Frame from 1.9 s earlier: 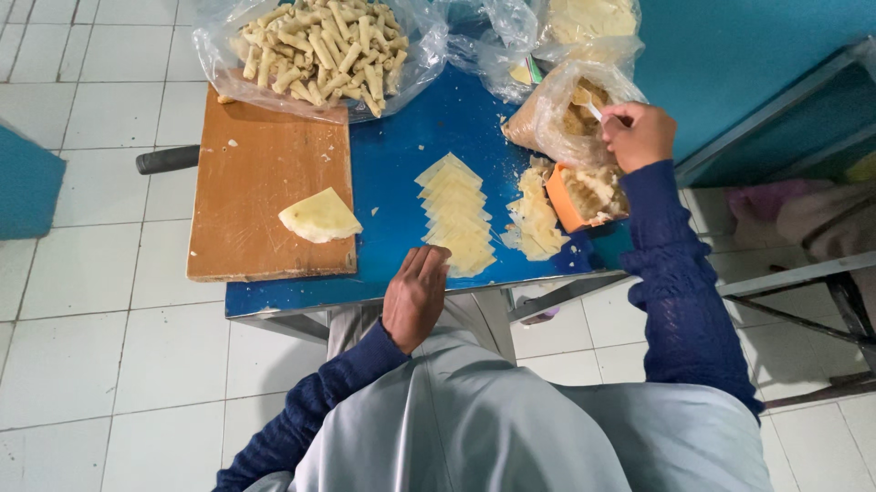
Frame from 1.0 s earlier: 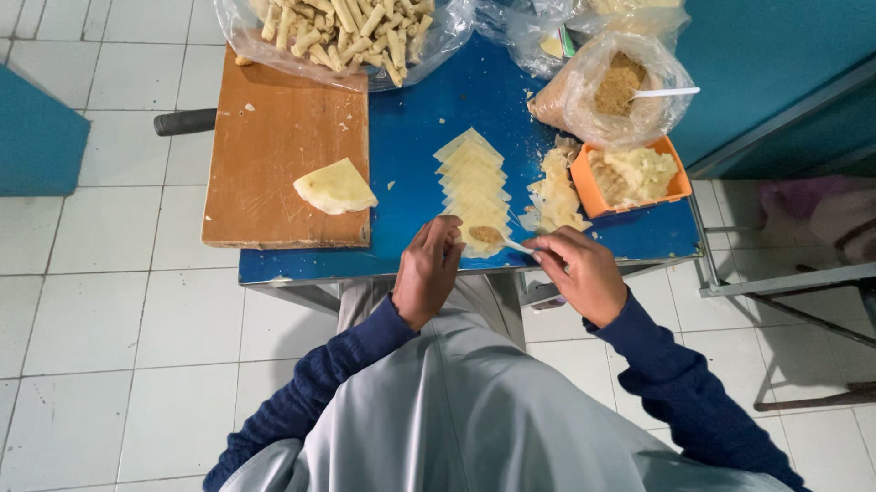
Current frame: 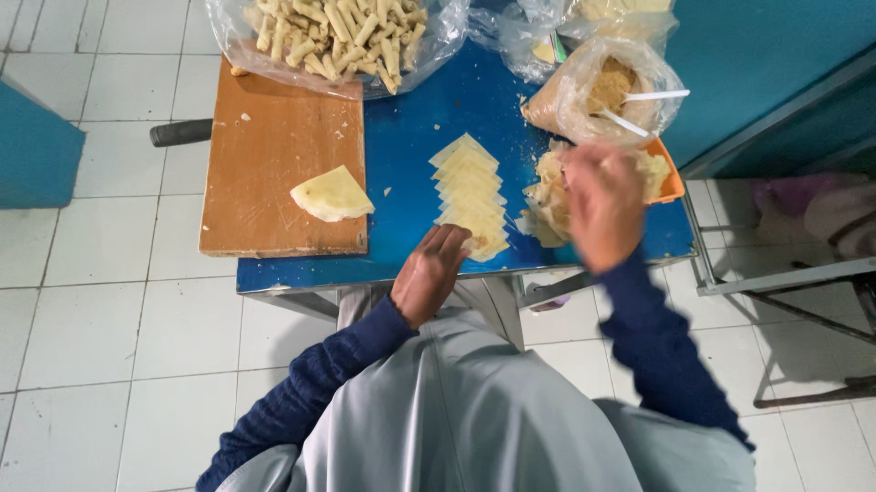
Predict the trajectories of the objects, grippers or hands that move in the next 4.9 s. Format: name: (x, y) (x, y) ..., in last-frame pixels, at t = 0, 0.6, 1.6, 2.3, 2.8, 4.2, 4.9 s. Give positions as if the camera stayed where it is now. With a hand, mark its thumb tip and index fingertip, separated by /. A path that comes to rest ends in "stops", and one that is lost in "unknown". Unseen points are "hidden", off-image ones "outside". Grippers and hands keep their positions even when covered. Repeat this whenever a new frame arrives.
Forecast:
left hand: (464, 254)/(468, 236) (472, 271)/(471, 244) (468, 237)/(472, 234) (477, 234)/(472, 230) (465, 257)/(469, 233) (483, 276)/(491, 240) (479, 276)/(489, 239)
right hand: (576, 183)/(566, 159) (511, 245)/(511, 237) (494, 240)/(488, 230) (488, 233)/(490, 225) (496, 244)/(484, 220) (598, 28)/(587, 23) (636, 108)/(638, 109)

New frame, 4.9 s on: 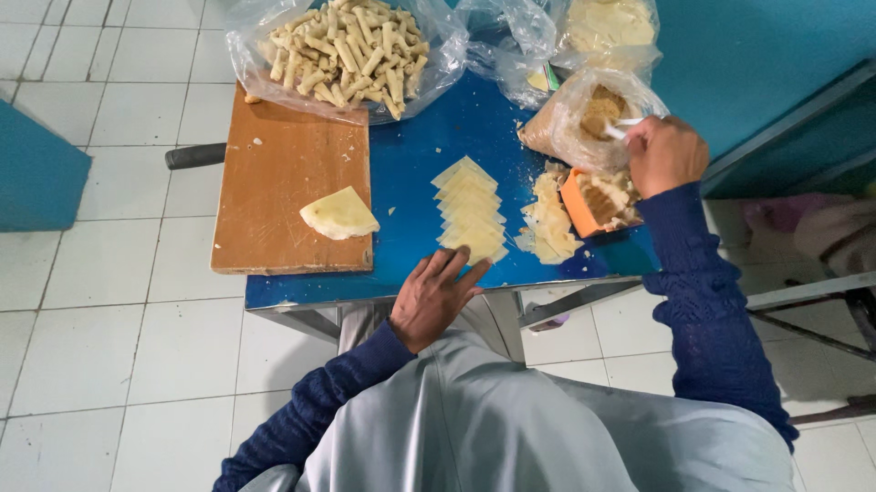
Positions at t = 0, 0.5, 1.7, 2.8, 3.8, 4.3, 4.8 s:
white plastic spoon: (615, 133) (605, 120) (518, 246) (607, 172) (606, 149) stops
left hand: (479, 294)/(489, 257) (473, 294)/(485, 259) (459, 259)/(446, 247) (456, 257)/(468, 242) (460, 252)/(465, 230) (473, 276)/(471, 242) (468, 244)/(469, 236)
right hand: (627, 132)/(628, 133) (610, 115)/(610, 114) (547, 257)/(542, 248) (634, 195)/(631, 190) (503, 251)/(504, 242) (496, 261)/(492, 251) (489, 245)/(486, 236)

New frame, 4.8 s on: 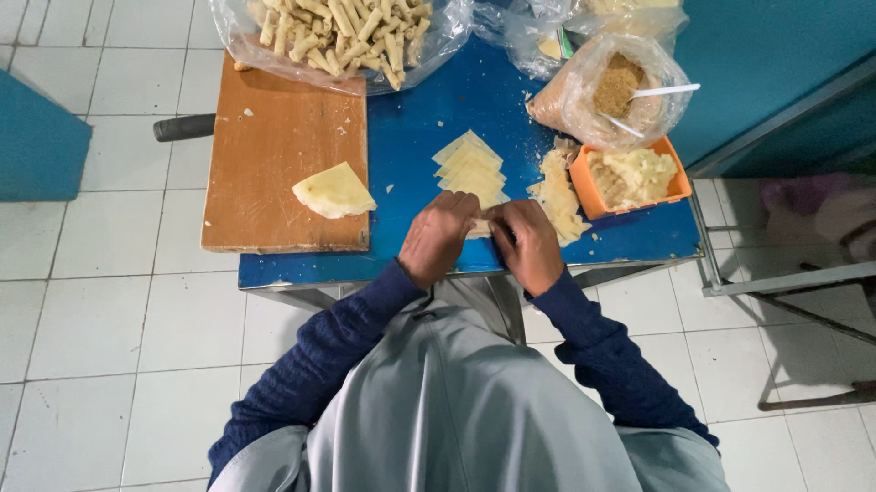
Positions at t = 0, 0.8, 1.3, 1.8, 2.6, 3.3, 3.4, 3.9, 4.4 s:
white plastic spoon: (662, 90) (662, 90) (662, 90) (662, 90) (662, 90) (658, 91) (647, 98) (641, 86) (621, 97)
thin yellow pastry wrapper: (482, 219) (481, 218) (481, 213) (473, 202) hidden hidden hidden hidden hidden
left hand: (471, 223)/(471, 215) (477, 220)/(472, 219) (452, 251)/(469, 224) (479, 262)/(482, 226) (483, 261)/(491, 230) (479, 260)/(488, 229) stops
right hand: (492, 224)/(490, 215) (485, 221)/(488, 214) (500, 230)/(489, 209) (484, 207)/(467, 176) (538, 22)/outside (669, 95)/(674, 80) (670, 91)/(676, 80) (664, 84)/(664, 92) (628, 91)/(626, 83)

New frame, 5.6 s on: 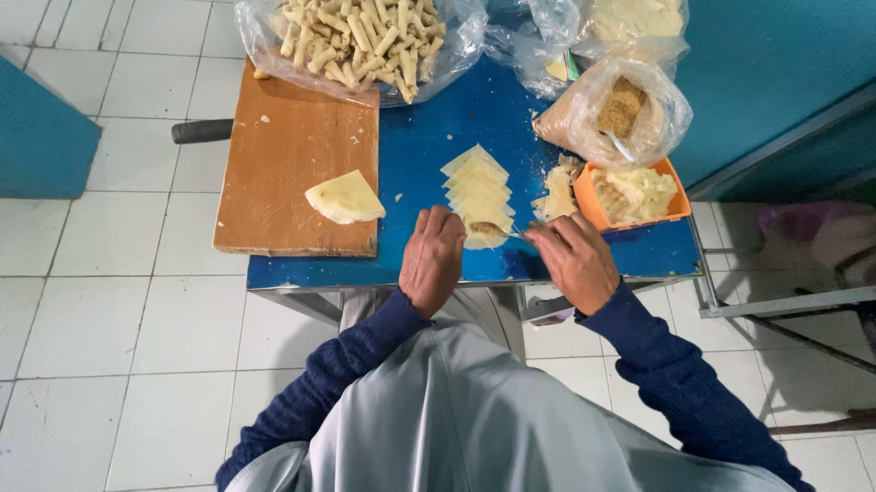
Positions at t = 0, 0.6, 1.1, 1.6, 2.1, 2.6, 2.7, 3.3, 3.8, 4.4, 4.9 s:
white plastic spoon: (505, 232) (632, 162) (627, 131) stops
thin yellow pastry wrapper: (483, 231) (486, 230) (486, 232) (482, 234) (483, 218) (484, 229) (482, 230) (483, 221) (477, 202) hidden hidden
left hand: (461, 233)/(457, 232) (471, 242)/(467, 222) (474, 249)/(472, 225) (478, 252)/(476, 222) (474, 226)/(475, 222) (474, 232)/(474, 225) (473, 227)/(474, 222) (473, 227)/(471, 214) (479, 261)/(483, 231) (483, 264)/(493, 234) (474, 258)/(484, 239)
right hand: (540, 244)/(531, 233) (664, 186)/(660, 183) (518, 235)/(518, 224) (505, 244)/(493, 228) (495, 220)/(494, 212) (487, 231)/(490, 222) (487, 231)/(492, 223) (502, 238)/(489, 217) (498, 201)/(474, 160) (480, 38)/(462, 9) (557, 250)/(562, 241)

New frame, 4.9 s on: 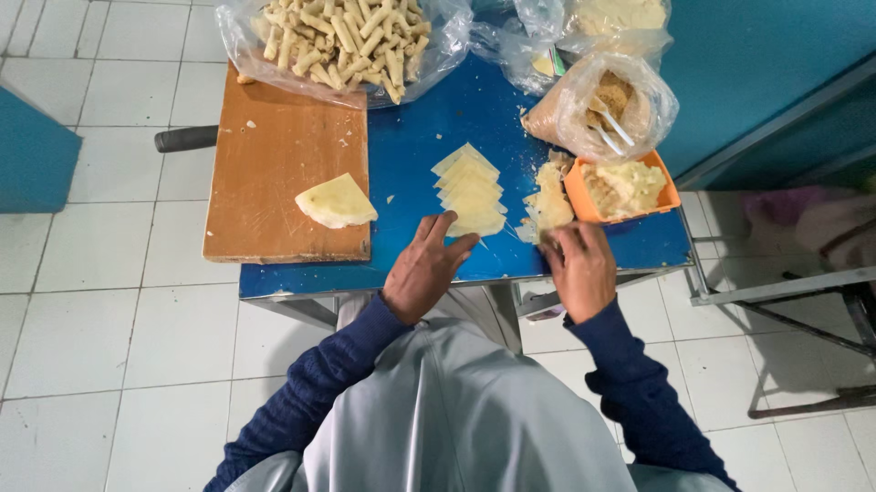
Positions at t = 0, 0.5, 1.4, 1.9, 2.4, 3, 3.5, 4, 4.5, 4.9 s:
torn pastry wrapper scrap: (530, 231) (535, 230) (524, 223) (494, 232) (440, 229) (420, 227) (472, 213) hidden hidden hidden
left hand: (468, 257)/(478, 237) (477, 248)/(486, 229) (520, 205)/(512, 207) (508, 242)/(499, 230) (459, 228)/(457, 226) (426, 222)/(422, 220) (471, 229)/(461, 202) (459, 227)/(441, 204) (453, 227)/(443, 217) (453, 221)/(448, 217)
right hand: (550, 245)/(555, 236) (541, 237)/(542, 230) (573, 234)/(574, 216) (510, 234)/(514, 223) (549, 227)/(542, 215) (550, 224)/(552, 218) (480, 226)/(484, 196) (582, 163)/(579, 152) (622, 122)/(629, 118) (621, 117)/(622, 119)

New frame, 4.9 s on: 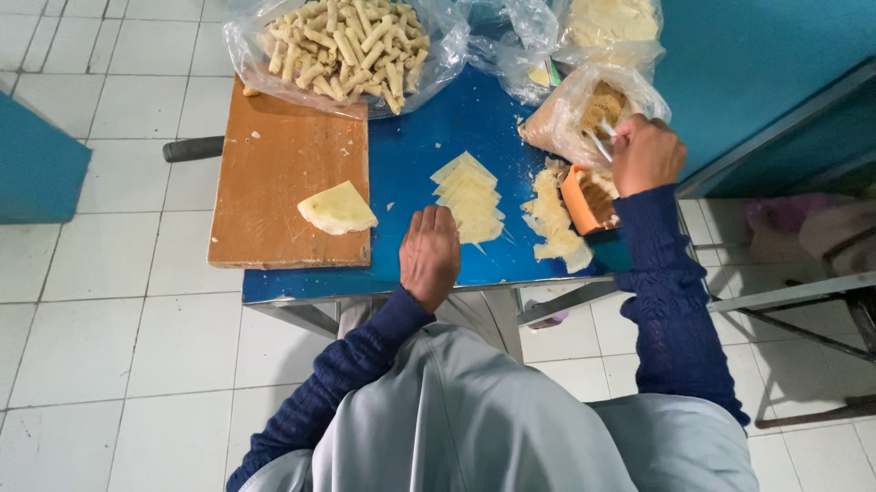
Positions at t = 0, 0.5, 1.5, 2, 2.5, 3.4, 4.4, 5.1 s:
white plastic spoon: (608, 130) (626, 126) (498, 221) (498, 218) (497, 219) (524, 198) (622, 127) (622, 127)
left hand: (453, 228)/(448, 224) (453, 237)/(443, 212) (465, 237)/(450, 213) (463, 240)/(453, 216) (462, 238)/(453, 218) (467, 237)/(459, 219) (471, 245)/(467, 223) (472, 241)/(468, 227)
right hand: (617, 126)/(618, 127) (642, 139)/(646, 135) (529, 221)/(526, 215) (523, 216)/(522, 211) (526, 215)/(524, 211) (558, 209)/(552, 201) (505, 227)/(510, 225) (490, 230)/(491, 223)

